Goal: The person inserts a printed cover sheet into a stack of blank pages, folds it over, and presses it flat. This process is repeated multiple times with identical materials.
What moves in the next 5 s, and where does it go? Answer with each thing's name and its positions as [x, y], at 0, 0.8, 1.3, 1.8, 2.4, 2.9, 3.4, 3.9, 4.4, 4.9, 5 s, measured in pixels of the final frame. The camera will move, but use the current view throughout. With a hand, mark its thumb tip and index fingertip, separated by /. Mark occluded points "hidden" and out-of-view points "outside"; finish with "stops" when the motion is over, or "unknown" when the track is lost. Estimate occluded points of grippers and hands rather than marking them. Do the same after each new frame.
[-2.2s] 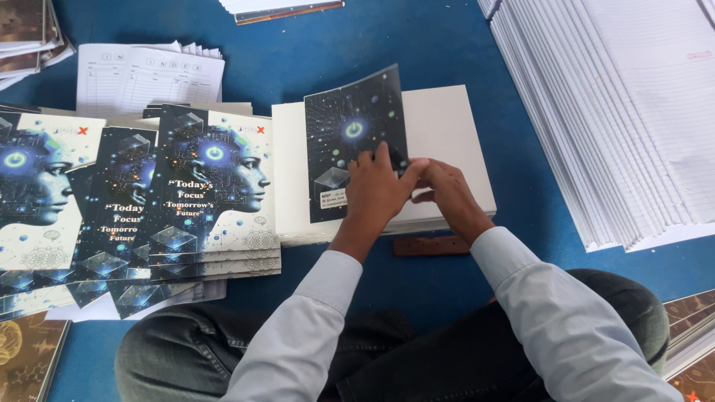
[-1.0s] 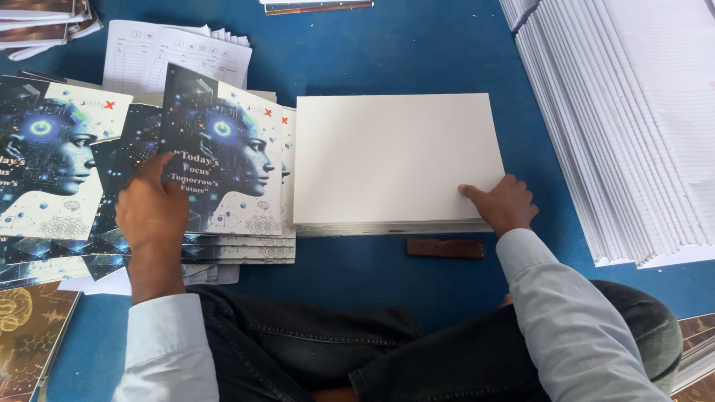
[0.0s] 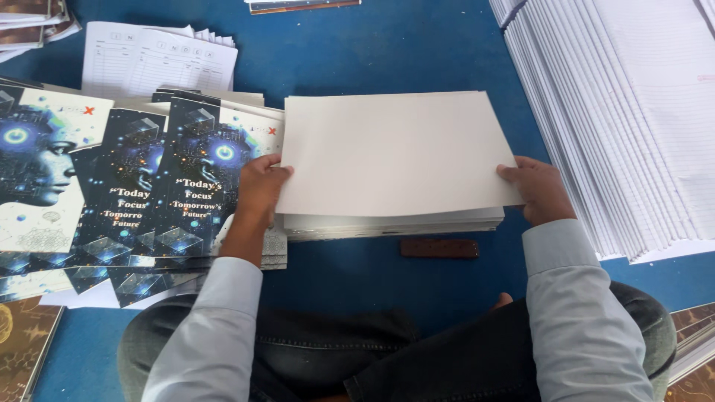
printed notebook cover: [394, 153] [385, 149] [378, 139] [378, 148] [372, 152] stops
brown wooden creasing block: [439, 248] [439, 248] [439, 248] [439, 248] [439, 248] [439, 248] [439, 248] [439, 248] [439, 248] [429, 253] [423, 255]
left hand: [293, 163]/[287, 154] [324, 174]/[311, 148] [326, 178]/[314, 150] [316, 179]/[312, 183] [318, 172]/[317, 167] [319, 171]/[320, 165] [319, 174]/[319, 157] [357, 190]/[346, 169] [368, 201]/[353, 153] [365, 200]/[366, 149] [365, 201]/[366, 149]
right hand: [504, 166]/[510, 162] [416, 151]/[419, 136] [383, 163]/[389, 116] [365, 183]/[383, 119] [352, 182]/[372, 125] [348, 182]/[370, 127] [344, 174]/[370, 130] [361, 155]/[374, 134] [426, 233]/[438, 229] [431, 249]/[424, 248] [429, 255]/[417, 250]

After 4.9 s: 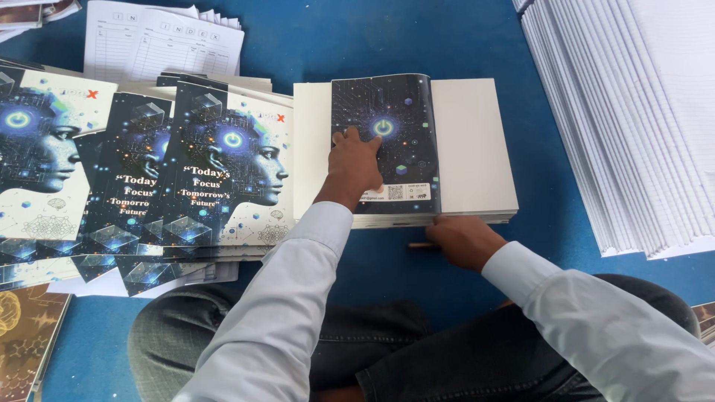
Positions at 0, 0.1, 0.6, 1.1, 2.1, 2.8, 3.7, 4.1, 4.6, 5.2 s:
printed notebook cover: [384, 144] [384, 145] [383, 143] [382, 146] [384, 148] [383, 150] [385, 140] [368, 90] [240, 128] [231, 175]
printed notebook cover: [467, 145] [467, 145] [467, 145] [467, 145] [467, 145] [467, 145] [467, 145] [467, 145] [467, 145] [406, 154]
brown wooden creasing block: [438, 243] [432, 246] [428, 194] [432, 139] [427, 130] [432, 223] [438, 246] stops
left hand: [376, 189]/[377, 138] [376, 190]/[378, 138] [376, 189]/[376, 140] [373, 187]/[374, 140] [373, 183]/[375, 140] [377, 189]/[377, 142] [439, 158]/[398, 145] [394, 122]/[381, 122] [193, 145]/[186, 114] [197, 179]/[173, 147]
right hand: [442, 239]/[435, 239] [441, 245]/[429, 240] [439, 198]/[426, 189] [439, 146]/[433, 140] [435, 135]/[425, 132] [438, 227]/[431, 221] [447, 176]/[429, 168] [433, 172]/[426, 181] [456, 172]/[472, 171] [476, 176]/[497, 180]

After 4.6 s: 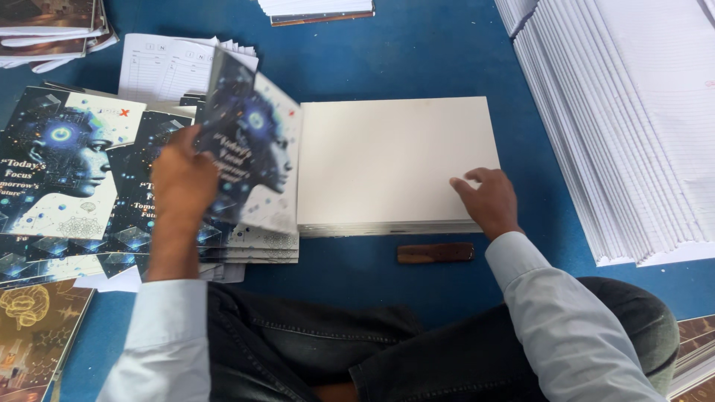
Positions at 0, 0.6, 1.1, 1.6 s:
printed notebook cover: [246, 140] [239, 183] stops
left hand: [204, 155]/[199, 128] [209, 186]/[189, 157] [293, 178]/[283, 166] [301, 181]/[298, 181]
right hand: [452, 180]/[469, 180] [474, 184]/[497, 189] [495, 172]/[506, 169] [476, 178]/[497, 181]

